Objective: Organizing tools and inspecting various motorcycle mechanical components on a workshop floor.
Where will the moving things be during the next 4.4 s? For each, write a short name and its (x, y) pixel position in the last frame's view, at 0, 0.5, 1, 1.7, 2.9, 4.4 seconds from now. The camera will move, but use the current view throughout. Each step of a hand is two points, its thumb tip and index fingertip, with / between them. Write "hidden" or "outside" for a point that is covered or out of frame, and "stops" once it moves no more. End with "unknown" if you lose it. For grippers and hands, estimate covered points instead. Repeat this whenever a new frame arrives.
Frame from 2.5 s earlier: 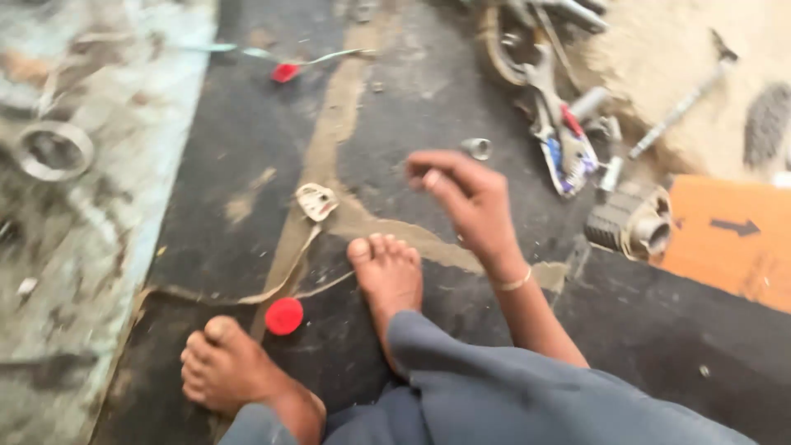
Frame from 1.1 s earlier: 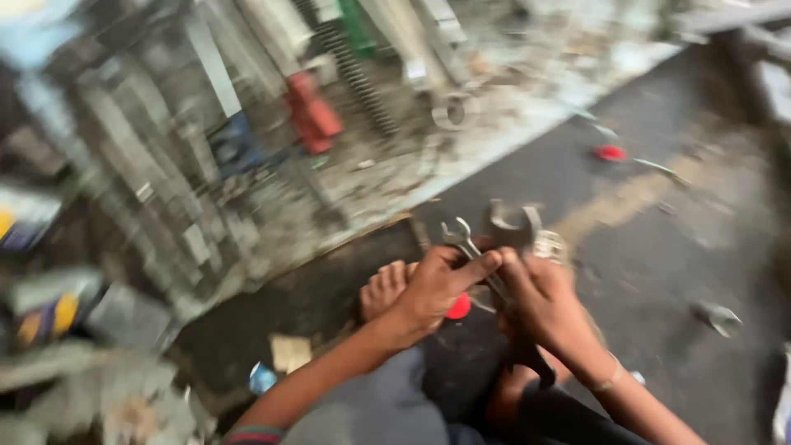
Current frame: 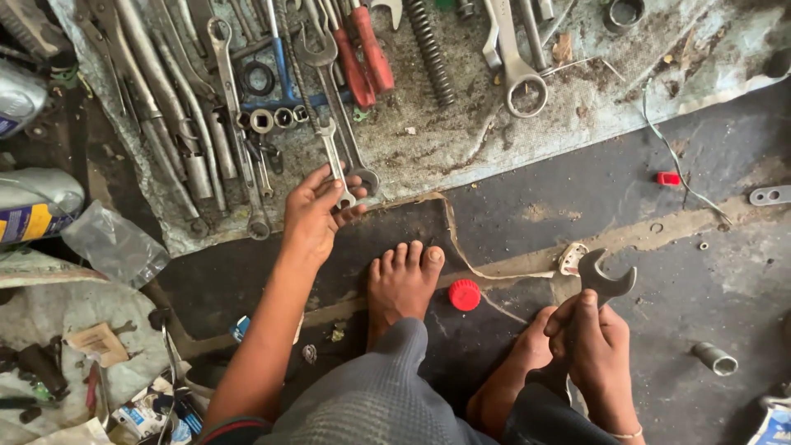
small silver open-end wrench: (336, 163) (332, 131) (326, 115) (337, 103) stops
large open-end wrench: (581, 328) (570, 330) (568, 332) (529, 224) (415, 68) (425, 63)
left hand: (340, 181)/(343, 164) (339, 162)/(341, 142) (339, 161)/(326, 140) (496, 300)/(518, 276) (425, 112)/(413, 97) (460, 213)/(466, 166)
right hand: (592, 293)/(560, 320) (582, 294)/(554, 320) (579, 296)/(551, 322) (555, 251)/(546, 204) (569, 277)/(560, 252) outside

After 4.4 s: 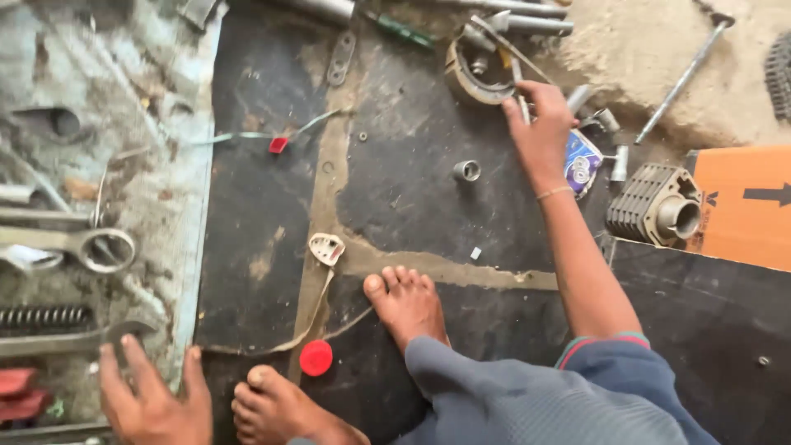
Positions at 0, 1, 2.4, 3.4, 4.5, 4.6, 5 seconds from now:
curved brake shoes: (480, 68) (243, 259) hidden hidden hidden hidden hidden
long steel rod: (525, 23) (525, 23) (525, 23) (131, 43) outside outside outside
left hand: (196, 346)/(132, 334) (180, 327)/(170, 295) (92, 321)/(62, 293) (43, 376)/outside (29, 362)/outside (30, 356)/outside (52, 342)/outside
right hand: (505, 101)/(517, 87) (301, 359)/(250, 318) (451, 53)/(473, 16) (266, 130)/(289, 127) outside outside (127, 125)/(63, 77)

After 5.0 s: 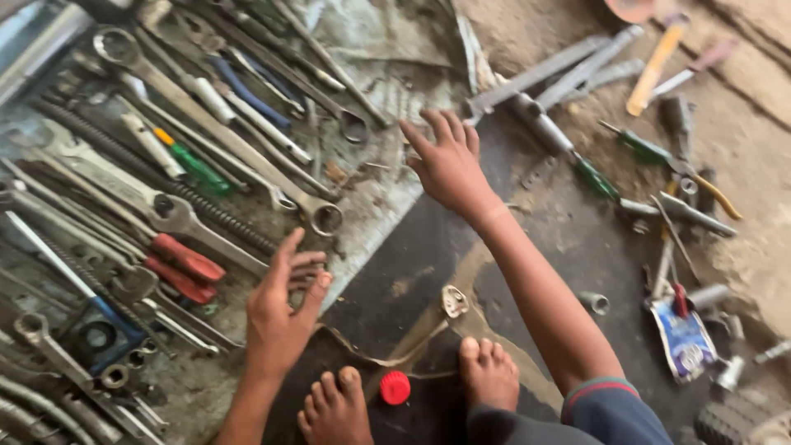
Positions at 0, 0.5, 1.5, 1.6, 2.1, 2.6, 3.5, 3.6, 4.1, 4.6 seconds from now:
bright green screwdriver: (596, 179) (596, 179) (584, 164) (594, 163) (389, 331) (279, 335) (243, 311) (241, 310) (238, 303) (253, 309)
dark green screwdriver: (645, 148) (645, 148) (594, 162) (603, 163) (393, 333) (394, 336) (287, 325) (276, 325) (247, 292) (259, 280)
left hand: (326, 273)/(300, 228) (443, 345)/(441, 307) (445, 355)/(437, 320) (442, 352)/(432, 318) (415, 324)/(409, 320) (299, 328)/(281, 313) (274, 328)/(262, 309) (273, 329)/(262, 310) (274, 334)/(257, 306) (285, 326)/(260, 306)
right hand: (411, 163)/(403, 125) (619, 269)/(626, 255) (579, 190)/(598, 166) (584, 197)/(602, 186) (425, 344)/(413, 319) (425, 338)/(413, 320) (323, 337)/(305, 302) (309, 331)/(295, 302) (283, 304)/(284, 293) (305, 341)/(283, 312)

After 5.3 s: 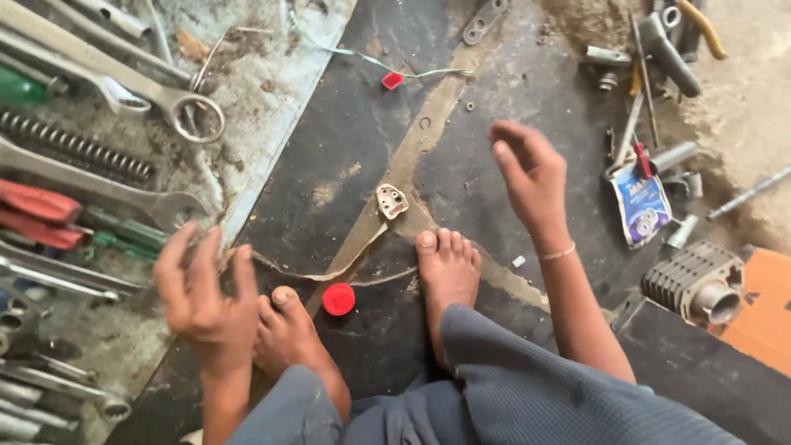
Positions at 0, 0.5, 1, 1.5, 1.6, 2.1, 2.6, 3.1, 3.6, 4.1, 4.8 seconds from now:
white plastic plug piece: (392, 200) (375, 196) (402, 197) hidden hidden hidden hidden hidden hidden hidden hidden
red round bottle cap: (339, 299) (339, 299) (339, 299) (339, 299) (339, 299) (322, 243) (384, 236) hidden hidden hidden hidden
left hand: (232, 247)/(209, 235) (293, 263)/(280, 238) (276, 261)/(260, 239) (317, 300)/(307, 260) (320, 310)/(319, 274) (250, 225)/(239, 205) (368, 254)/(381, 239) (384, 248)/(379, 247) (81, 107)/outside (259, 196)/(239, 152) (285, 246)/(279, 205)
right hand: (496, 145)/(495, 127) (386, 191)/(376, 166) (385, 210)/(387, 169) (377, 144)/(378, 83) (398, 166)/(400, 112) (423, 181)/(421, 149) (421, 192)/(417, 162) (422, 192)/(416, 165) (432, 187)/(427, 163) (500, 141)/(501, 122) outside

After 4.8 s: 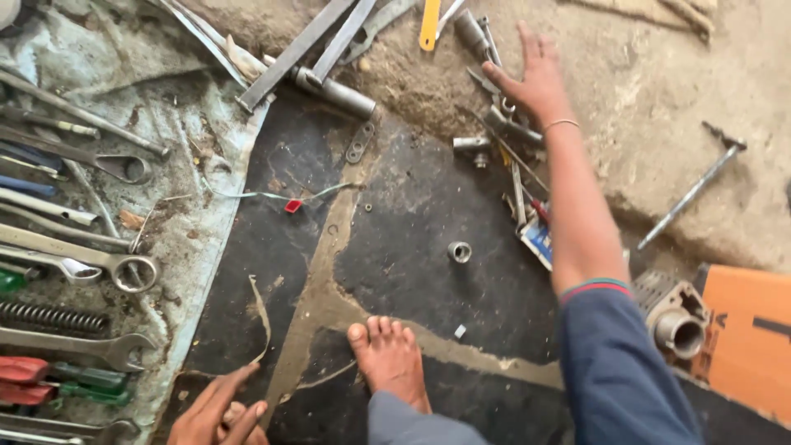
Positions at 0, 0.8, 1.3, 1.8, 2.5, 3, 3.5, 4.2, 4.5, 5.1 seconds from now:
long flat steel bar: (294, 53) (294, 53) (295, 144) (303, 207) (276, 215) (238, 295) (247, 323) (238, 289) (221, 300) (222, 271)
flat steel bar with pin: (342, 40) (362, 106) (373, 143) (418, 185) stops
cylindrical steel impact driver: (337, 94) (337, 94) (287, 135) (332, 196) stops
flat hex-hole spanner: (377, 25) hidden hidden (410, 150) (397, 159) stops
short shiny steel socket: (471, 145) (382, 294) stops
left hand: (260, 407)/(249, 369) (275, 403)/(271, 353) (265, 401)/(258, 344) (269, 406)/(259, 346) (263, 389)/(244, 338) (268, 336)/(264, 302) (240, 330)/(257, 319) (242, 322)/(241, 322) (227, 314)/(203, 308) (208, 288)/(194, 289)
right hand: (485, 76)/(524, 27) (305, 122)/(287, 35) (323, 172)/(301, 127) (328, 214)/(331, 161) (293, 245)/(291, 206) (260, 337)/(245, 304) (316, 384)/(308, 373) (279, 400)/(275, 389) (289, 377)/(280, 356) (299, 375)/(290, 351)

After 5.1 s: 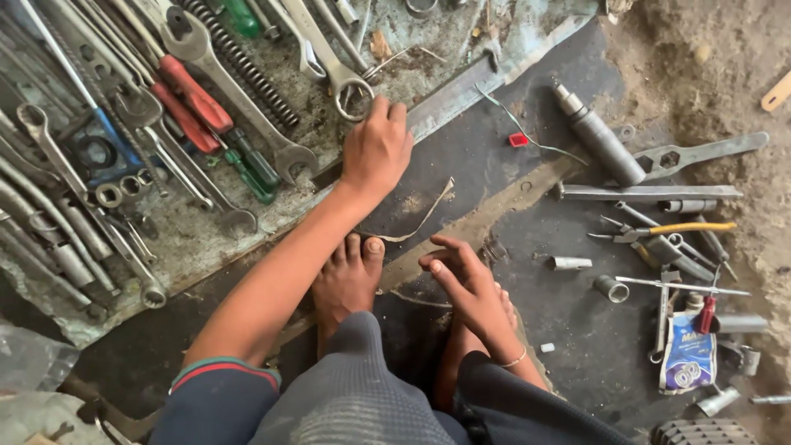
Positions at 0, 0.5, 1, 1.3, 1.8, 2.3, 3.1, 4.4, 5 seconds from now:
long flat steel bar: (418, 117) (403, 93) (415, 102) (420, 103) (422, 109) (398, 129) stops
cylindrical steel impact driver: (602, 138) (602, 138) (602, 138) (602, 138) (602, 138) (582, 124) (376, 165) hidden outside
left hand: (406, 128)/(396, 119) (394, 109)/(384, 103) (411, 122)/(400, 99) (413, 127)/(404, 102) (406, 135)/(400, 110) (404, 134)/(397, 103) (397, 186)/(401, 152) unknown
right hand: (435, 267)/(434, 240) (442, 268)/(441, 241) (440, 268)/(439, 240) (437, 267)/(438, 239) (450, 257)/(451, 230) (573, 158)/(607, 138) (427, 198)/(430, 166) (487, 289)/(486, 265) (518, 284)/(518, 261)

